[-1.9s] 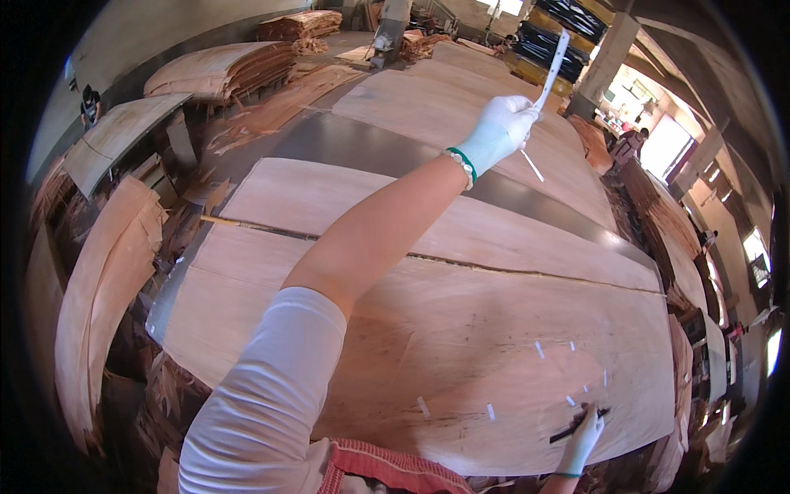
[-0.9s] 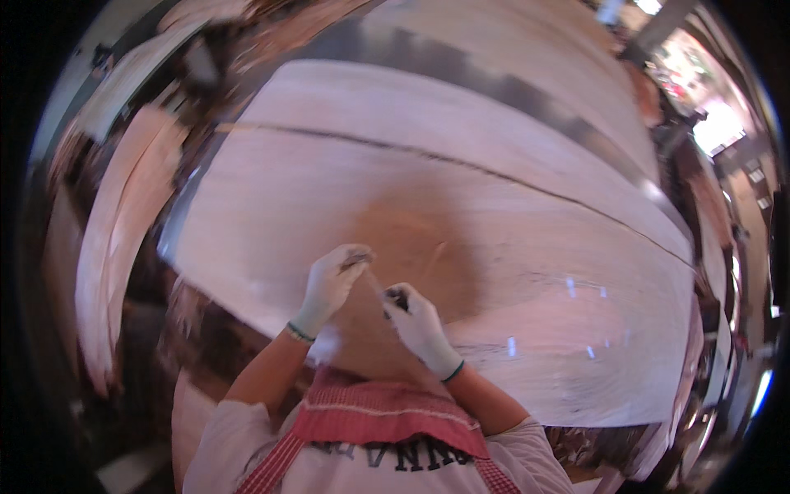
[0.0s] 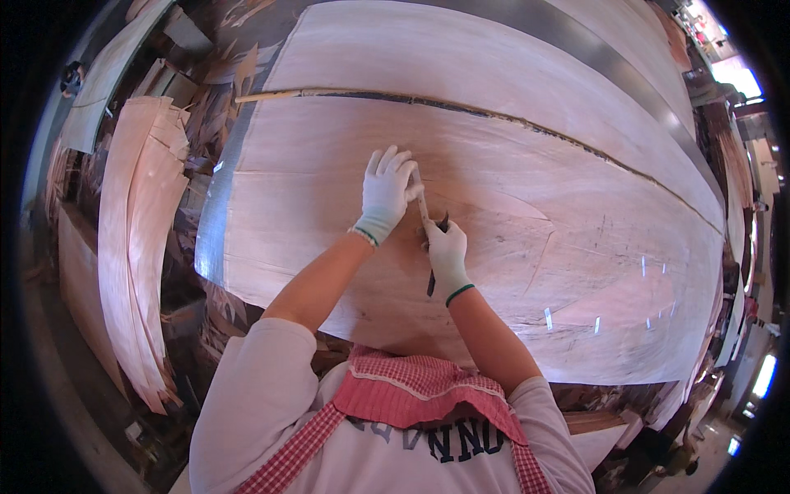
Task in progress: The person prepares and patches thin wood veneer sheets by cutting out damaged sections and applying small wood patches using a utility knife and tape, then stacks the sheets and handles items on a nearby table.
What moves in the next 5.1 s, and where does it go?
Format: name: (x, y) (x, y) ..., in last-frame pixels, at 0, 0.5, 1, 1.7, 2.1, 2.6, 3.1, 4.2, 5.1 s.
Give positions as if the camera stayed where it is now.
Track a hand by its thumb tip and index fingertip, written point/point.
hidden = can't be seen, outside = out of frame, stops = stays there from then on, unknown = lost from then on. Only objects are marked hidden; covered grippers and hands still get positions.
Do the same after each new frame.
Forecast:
black utility knife: (437, 253) (484, 214) (479, 252) (546, 251) (527, 335) (523, 341) (341, 335) (51, 231) (147, 229)
strip of white tape: (421, 203) (486, 211) (480, 220) (555, 226) (573, 219) stops
long bamboo stick: (525, 122) (525, 122) (525, 122) (525, 122) (525, 122) (525, 122) (525, 122) (525, 122) (533, 103)
left hand: (413, 183)/(413, 161) (466, 228)/(473, 208) (463, 228)/(470, 208) (537, 229)/(558, 218) (488, 191)/(504, 167) (269, 381)/(261, 370) (277, 383)/(272, 374) (150, 241)/(155, 235) (266, 82)/(281, 78)
right hand: (428, 219)/(427, 228) (479, 217)/(488, 219) (470, 219)/(470, 231) (546, 214)/(544, 222) (529, 303)/(523, 310) (520, 316)/(511, 317) (308, 313)/(308, 313) (44, 245)/(47, 229) (157, 233)/(170, 216)

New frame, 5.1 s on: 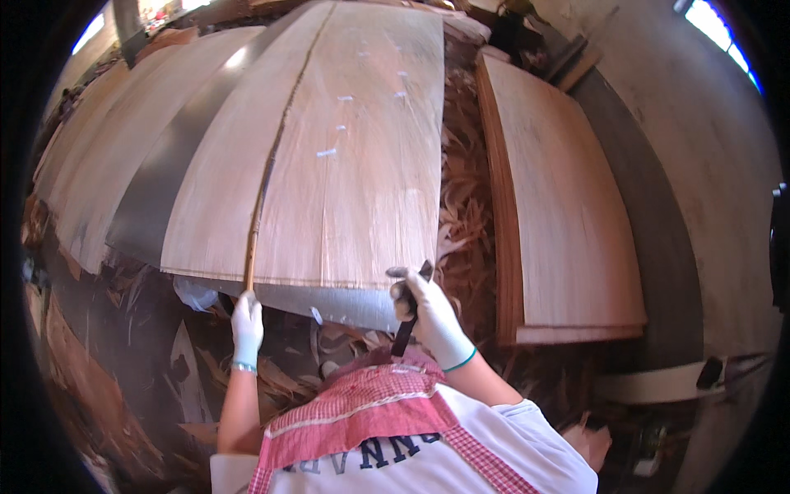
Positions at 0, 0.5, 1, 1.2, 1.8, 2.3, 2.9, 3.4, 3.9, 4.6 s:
black utility knife: (411, 311) (446, 299) (398, 297) (376, 293) (321, 302) (336, 310) (323, 310) (326, 311) (350, 318) (443, 300)
long bamboo stick: (285, 114) (271, 135) (266, 136) (262, 146) (273, 124) stops
left hand: (256, 304)/(252, 292) (241, 276)/(235, 259) (233, 275)/(229, 282) (231, 314)/(229, 322) (314, 300)/(307, 296) (335, 301)/(329, 300) (321, 295)/(314, 301) (313, 273)/(319, 272) (325, 313)/(329, 310) (313, 336)/(319, 334)
right hand: (409, 271)/(392, 274) (431, 295)/(430, 300) (399, 288)/(396, 294) (374, 291)/(372, 292) (319, 314)/(321, 310) (329, 321)/(340, 316) (317, 318)/(328, 317) (320, 317)/(313, 315) (340, 325)/(341, 325) (436, 294)/(427, 298)

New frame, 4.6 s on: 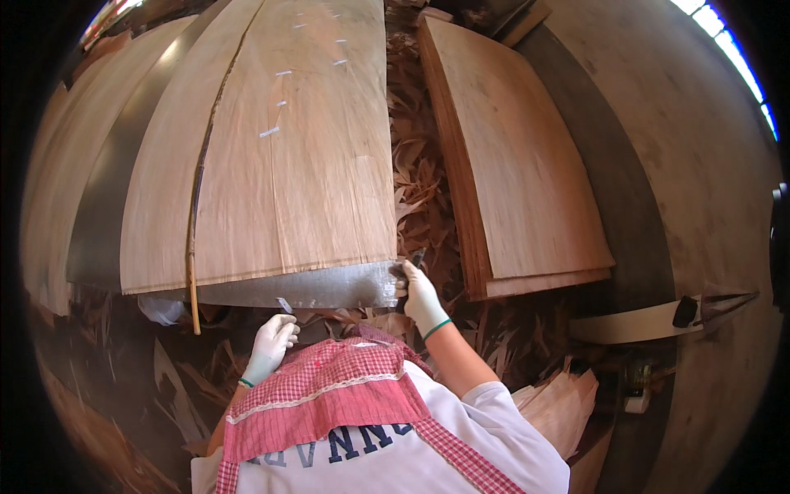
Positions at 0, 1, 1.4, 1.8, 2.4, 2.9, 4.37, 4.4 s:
black utility knife: (413, 266) (263, 246) (170, 208) (167, 213) (167, 216) (139, 272) (160, 324) (161, 327)
small metal blade: hidden hidden hidden hidden (129, 301) (77, 311) (145, 287) (146, 289)
left hand: (290, 326)/(295, 323) (197, 369)/(202, 368) (141, 300)/(147, 302) (141, 254)/(143, 268) (126, 300)/(127, 298) (75, 311)/(69, 303) (139, 287)/(147, 285) (139, 289)/(147, 287)
right hand: (406, 260)/(397, 266) (235, 222)/(243, 228) (166, 213)/(168, 199) (165, 215)/(166, 205) (165, 219)/(167, 207) (126, 261)/(131, 262) (150, 305)/(155, 315) (150, 306)/(154, 317)

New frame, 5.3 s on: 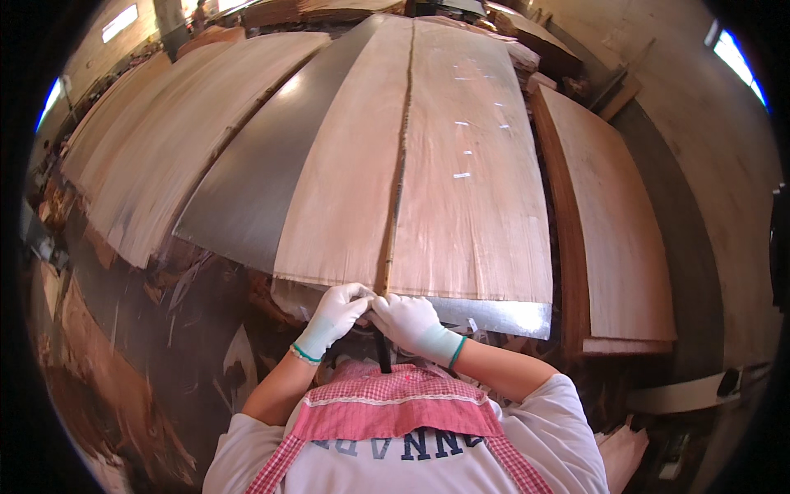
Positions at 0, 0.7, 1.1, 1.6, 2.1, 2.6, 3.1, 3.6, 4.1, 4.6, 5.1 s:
black utility knife: (381, 338) (391, 341) (476, 335) (519, 315) (507, 307) (468, 309) (408, 258) (472, 283) (461, 284) (448, 277) (624, 280)
large patched veneer sheet: (432, 142) (432, 142) (432, 142) (432, 142) (432, 142) (429, 165) (433, 143) (444, 154) (453, 145) (472, 152) (528, 163)
long bamboo stick: (404, 133) (404, 133) (404, 136) (388, 150) (395, 184) (367, 186) (367, 186) (377, 312) (375, 297) (446, 313) (618, 330)
small metal blade: (372, 300) (387, 305) hidden hidden hidden hidden hidden hidden hidden hidden hidden
left hand: (370, 299)/(375, 301) (382, 301)/(385, 304) (390, 287)/(377, 264) (361, 281)/(358, 276) (339, 334)/(337, 339) (286, 267)/(288, 275) (377, 257)/(375, 252) (386, 336)/(387, 344) (378, 307)/(384, 316) (451, 327)/(438, 326) (584, 347)/(576, 337)
right hand: (372, 313)/(385, 309) (380, 324)/(395, 321) (478, 313)/(460, 332) (524, 294)/(513, 280) (519, 284)/(507, 269) (471, 274)/(453, 272) (386, 230)/(388, 239) (463, 263)/(464, 266) (449, 282)/(447, 285) (443, 262)/(448, 265) (620, 265)/(613, 268)

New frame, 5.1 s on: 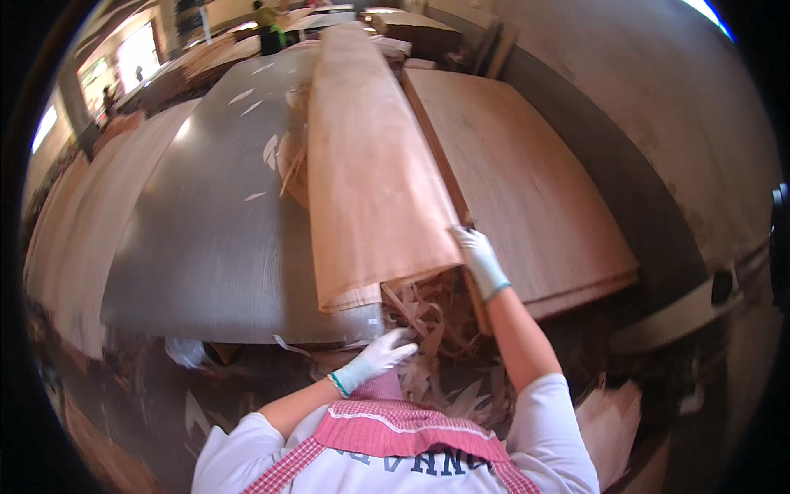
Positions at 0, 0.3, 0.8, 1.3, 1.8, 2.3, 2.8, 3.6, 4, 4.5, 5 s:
black utility knife: (469, 241) (578, 255) (636, 230) (656, 237) (659, 235) (656, 242) (646, 240) (638, 255) (627, 263) (625, 268) (641, 284)
large patched veneer sheet: (368, 154) (448, 154) (494, 167) (544, 195) (554, 191) (559, 197) (550, 202) (536, 233) (548, 248) (550, 249) (545, 211)
long bamboo stick: (479, 309) (594, 296) (646, 271) (665, 268) (667, 258) hidden hidden (649, 279) (636, 282) (631, 282) (641, 266)
left hand: (414, 346)/(414, 333) (421, 331)/(423, 337) (418, 279)/(421, 276) (481, 275)/(475, 273) (497, 278)/(488, 277) (530, 270)/(525, 269) (543, 278)/(541, 282) (528, 308)/(524, 312) (530, 304)/(526, 309) (537, 307)/(533, 317) (571, 299)/(564, 289)
right hand: (450, 226)/(449, 232) (569, 229)/(564, 235) (628, 227)/(628, 235) (650, 236)/(650, 239) (654, 233)/(654, 235) (652, 241)/(653, 242) (644, 240)/(646, 238) (633, 252)/(633, 249) (623, 261)/(626, 261) (620, 264)/(623, 264) (639, 281)/(642, 285)

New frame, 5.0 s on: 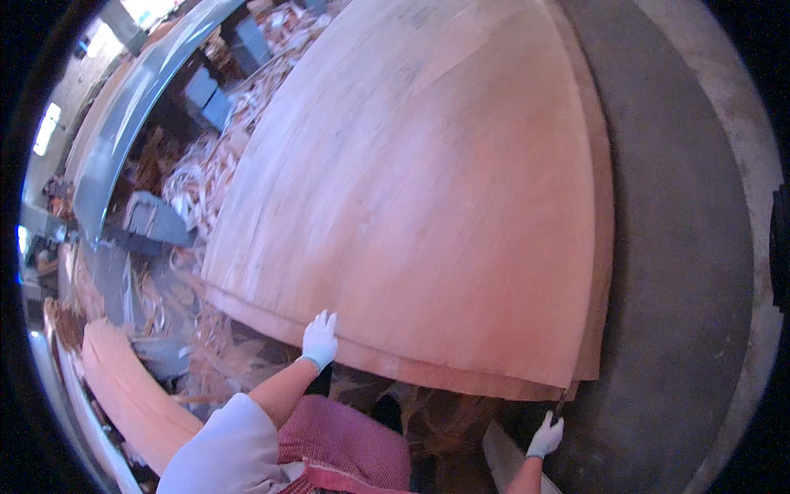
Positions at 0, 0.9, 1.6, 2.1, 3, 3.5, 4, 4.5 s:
black utility knife: (554, 417) (561, 368) (448, 354) (402, 359) (405, 472) outside outside outside
large patched veneer sheet: (426, 167) (419, 182) stops
long bamboo stick: (562, 398) (583, 219) (473, 139) (442, 163) (447, 106) (447, 106) (447, 106) hidden
left hand: (332, 337)/(333, 314) (339, 335)/(341, 315) (258, 296)/(235, 276) (251, 301)/(243, 278) (355, 283)/(358, 277) (442, 437)/(442, 428) outside outside
right hand: (552, 411)/(559, 419) (552, 366)/(557, 376) (436, 363)/(443, 366) (390, 355)/(405, 353) (407, 472)/(411, 471) outside outside outside

